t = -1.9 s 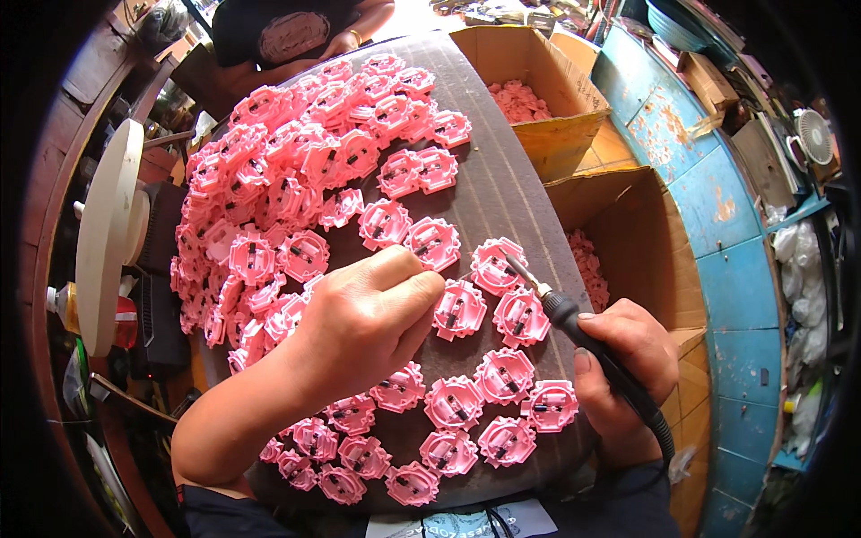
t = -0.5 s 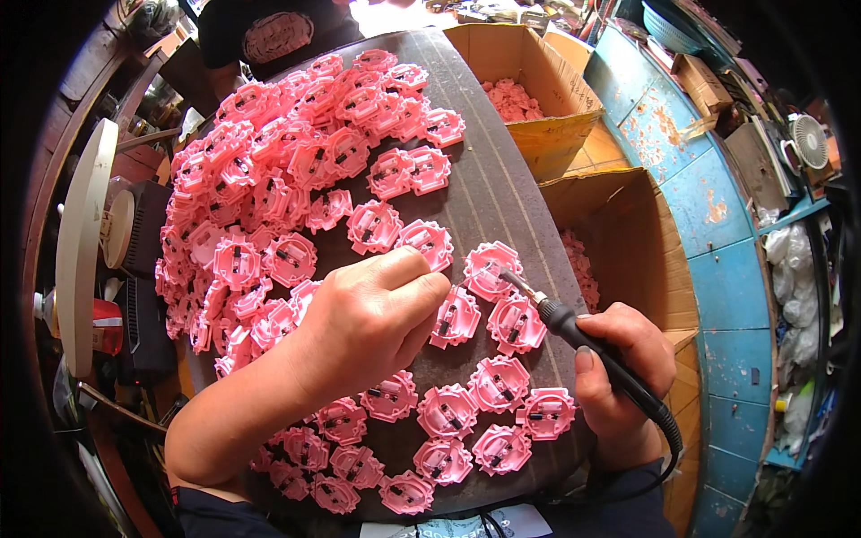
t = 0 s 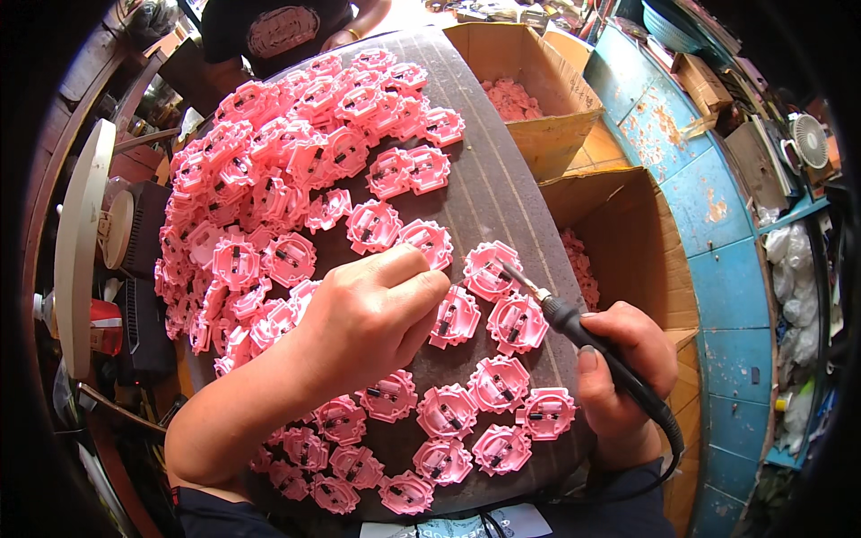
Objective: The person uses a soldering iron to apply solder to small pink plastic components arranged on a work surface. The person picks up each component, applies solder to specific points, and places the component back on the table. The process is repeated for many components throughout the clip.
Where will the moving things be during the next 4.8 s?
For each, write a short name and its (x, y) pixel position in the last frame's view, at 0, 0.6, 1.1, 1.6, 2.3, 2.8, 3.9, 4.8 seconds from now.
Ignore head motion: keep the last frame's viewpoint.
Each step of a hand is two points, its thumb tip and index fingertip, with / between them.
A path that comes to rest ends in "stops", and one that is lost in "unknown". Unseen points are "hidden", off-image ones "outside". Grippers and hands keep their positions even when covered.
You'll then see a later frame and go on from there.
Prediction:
black soldering iron: (583, 335) (576, 347) (568, 348) (582, 353) (579, 359) (582, 361) (586, 359) (533, 374)
left hand: (429, 300)/(439, 291) (422, 316)/(436, 302) (420, 318)/(434, 303) (431, 321)/(443, 307) (439, 322)/(458, 302) (442, 322)/(456, 304) (424, 327)/(440, 314) (395, 345)/(404, 333)
right hand: (575, 355)/(587, 323) (573, 366)/(580, 331) (563, 367)/(573, 333) (581, 373)/(589, 340) (580, 377)/(585, 348) (578, 377)/(587, 347) (578, 383)/(591, 351) (535, 389)/(532, 361)

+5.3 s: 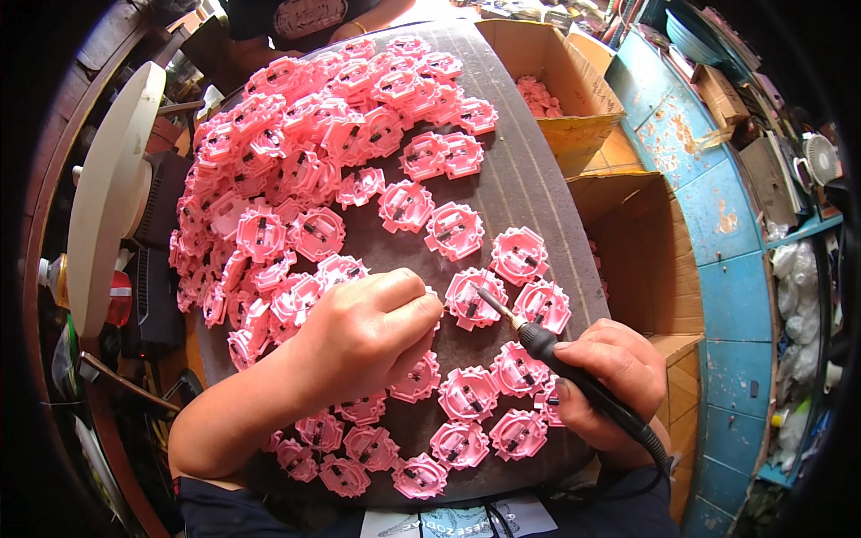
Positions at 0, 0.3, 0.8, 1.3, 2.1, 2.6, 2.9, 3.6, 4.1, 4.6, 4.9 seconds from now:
black soldering iron: (558, 359) (573, 365) (568, 368) (566, 368) (551, 374) (552, 375) (551, 375) (595, 328) (550, 284) stops
thin solder wire: hidden hidden hidden hidden (444, 317) (448, 311) (446, 310) (384, 241) (451, 225) stops
left hand: (422, 324)/(434, 312) (425, 334)/(440, 319) (431, 331)/(445, 321) (433, 330)/(449, 320) (420, 339)/(432, 327) (420, 337)/(432, 321) (418, 335)/(432, 319) (367, 257)/(365, 253) (426, 254)/(431, 245) (428, 246)/(433, 238) (430, 246)/(435, 238)
right hand: (558, 374)/(561, 344) (570, 380)/(577, 350) (565, 385)/(573, 355) (562, 389)/(572, 358) (554, 383)/(553, 363) (553, 384)/(552, 363) (553, 385)/(551, 363) (583, 368)/(596, 314) (550, 306)/(547, 264) stops

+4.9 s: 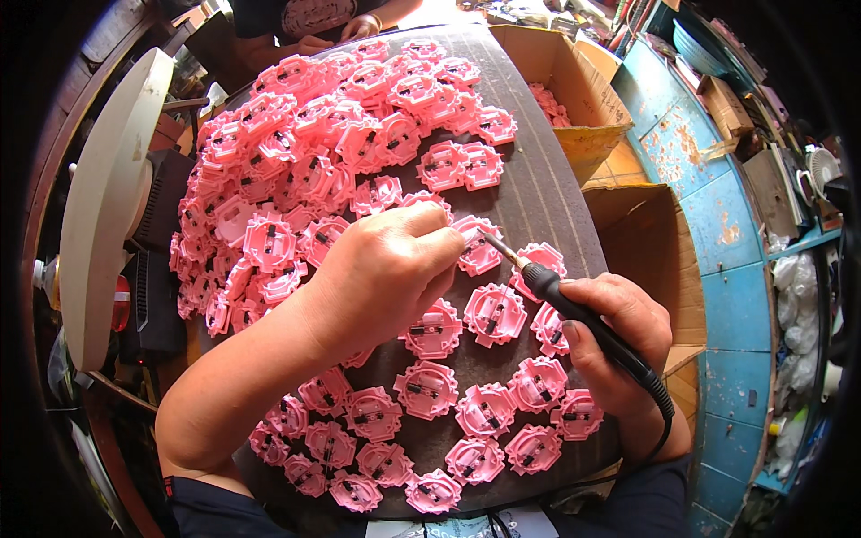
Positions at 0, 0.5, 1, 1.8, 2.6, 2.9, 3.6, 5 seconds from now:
black soldering iron: (568, 303) (567, 306) (556, 309) (568, 311) (570, 317) (570, 318) (554, 283) (525, 265)
thin solder wire: (470, 238) (459, 242) (455, 249) (460, 248) (476, 245) (475, 245) hidden hidden
left hand: (448, 260)/(455, 252) (433, 262)/(440, 257) (431, 265)/(435, 261) (429, 270)/(438, 262) (451, 274)/(456, 264) (451, 271)/(457, 261) (392, 212)/(398, 205) (396, 230)/(402, 218)
right hand: (564, 326)/(565, 283) (563, 330)/(565, 289) (553, 336)/(550, 297) (564, 332)/(564, 293) (566, 337)/(569, 301) (567, 338)/(568, 302) (553, 309)/(555, 267) (524, 286)/(517, 250)

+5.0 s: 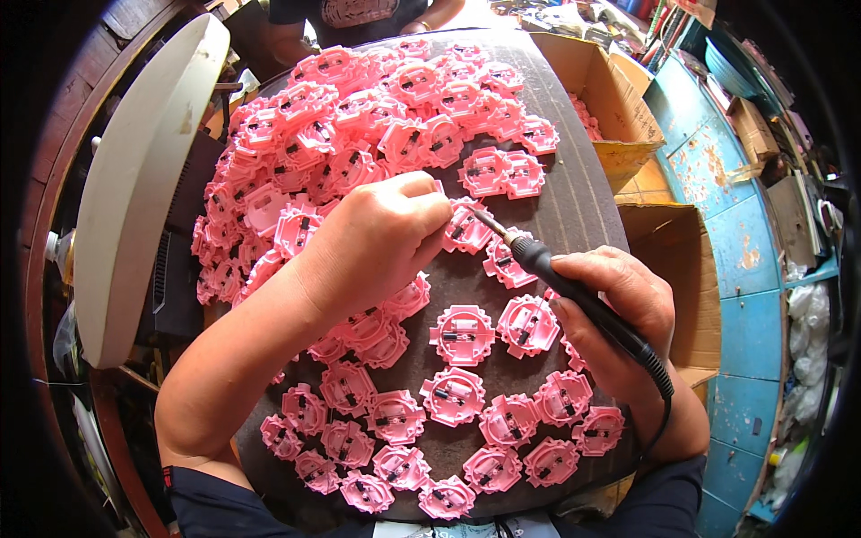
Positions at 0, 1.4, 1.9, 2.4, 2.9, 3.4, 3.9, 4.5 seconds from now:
black soldering iron: (564, 280) (547, 289) (546, 290) (560, 287) (576, 392) (573, 397) (578, 397) (556, 398)
thin solder wire: hidden hidden hidden (423, 221) (447, 334) (465, 331) (454, 332) (449, 329)
left hand: (433, 233)/(440, 221) (425, 243)/(426, 236) (429, 241)/(434, 232) (403, 232)/(405, 227) (416, 359)/(428, 346) (434, 356)/(445, 347) (421, 357)/(432, 348) (420, 353)/(432, 344)
right hand: (560, 299)/(558, 264) (545, 312)/(539, 273) (546, 313)/(538, 274) (555, 313)/(553, 273) (580, 407)/(582, 380) (574, 408)/(575, 387) (576, 410)/(582, 384) (557, 412)/(555, 388)

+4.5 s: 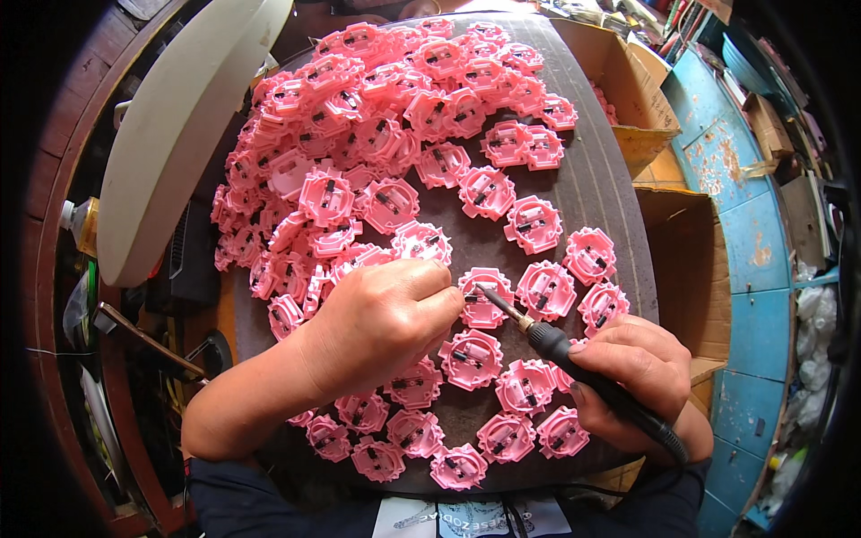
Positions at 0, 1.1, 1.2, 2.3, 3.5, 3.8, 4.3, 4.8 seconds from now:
black soldering iron: (573, 362) (578, 361) (578, 362) (585, 379) (579, 423) (582, 428) (578, 428) (569, 425)
thin solder wire: (468, 293) (469, 291) (468, 291) (475, 308) (456, 364) (466, 363) (467, 357) (452, 352)
left hand: (439, 317)/(451, 307) (434, 314)/(445, 306) (431, 315)/(443, 307) (444, 339)/(457, 325) (428, 394)/(438, 375) (437, 394)/(452, 375) (437, 381)/(452, 367) (427, 379)/(432, 365)
right hand: (573, 378)/(573, 349) (579, 375)/(580, 345) (579, 375)/(580, 345) (586, 399)/(589, 371) (578, 440)/(580, 414) (579, 442)/(583, 420) (578, 442)/(581, 420) (566, 439)/(570, 415)

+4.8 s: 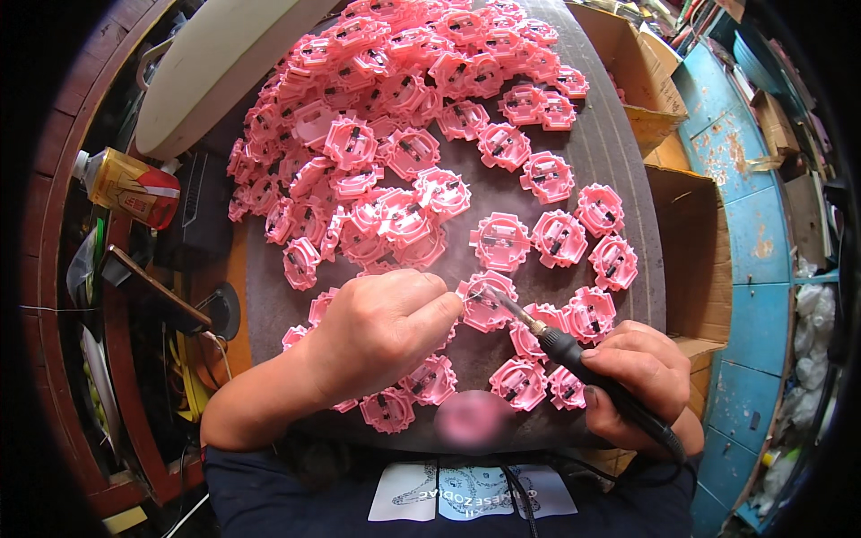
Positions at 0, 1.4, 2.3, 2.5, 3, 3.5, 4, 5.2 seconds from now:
black soldering iron: (584, 367) (587, 381) (580, 370) (579, 368) (585, 384) (583, 382) (597, 383) (615, 407)
thin solder wire: (468, 296) (465, 312) (470, 291) (458, 298) (474, 318) (476, 314) (467, 309) (523, 332)
left hand: (441, 324)/(448, 307) (440, 340)/(450, 324) (445, 321)/(452, 304) (436, 320)/(443, 306) (441, 346)/(456, 329) (453, 339)/(455, 329) (440, 338)/(451, 322) (490, 358)/(510, 345)
right hand: (580, 385)/(587, 352) (585, 399)/(593, 374) (575, 389)/(581, 358) (577, 389)/(582, 357) (581, 397)/(593, 375) (579, 395)/(587, 371) (591, 398)/(603, 373) (612, 428)/(622, 401)

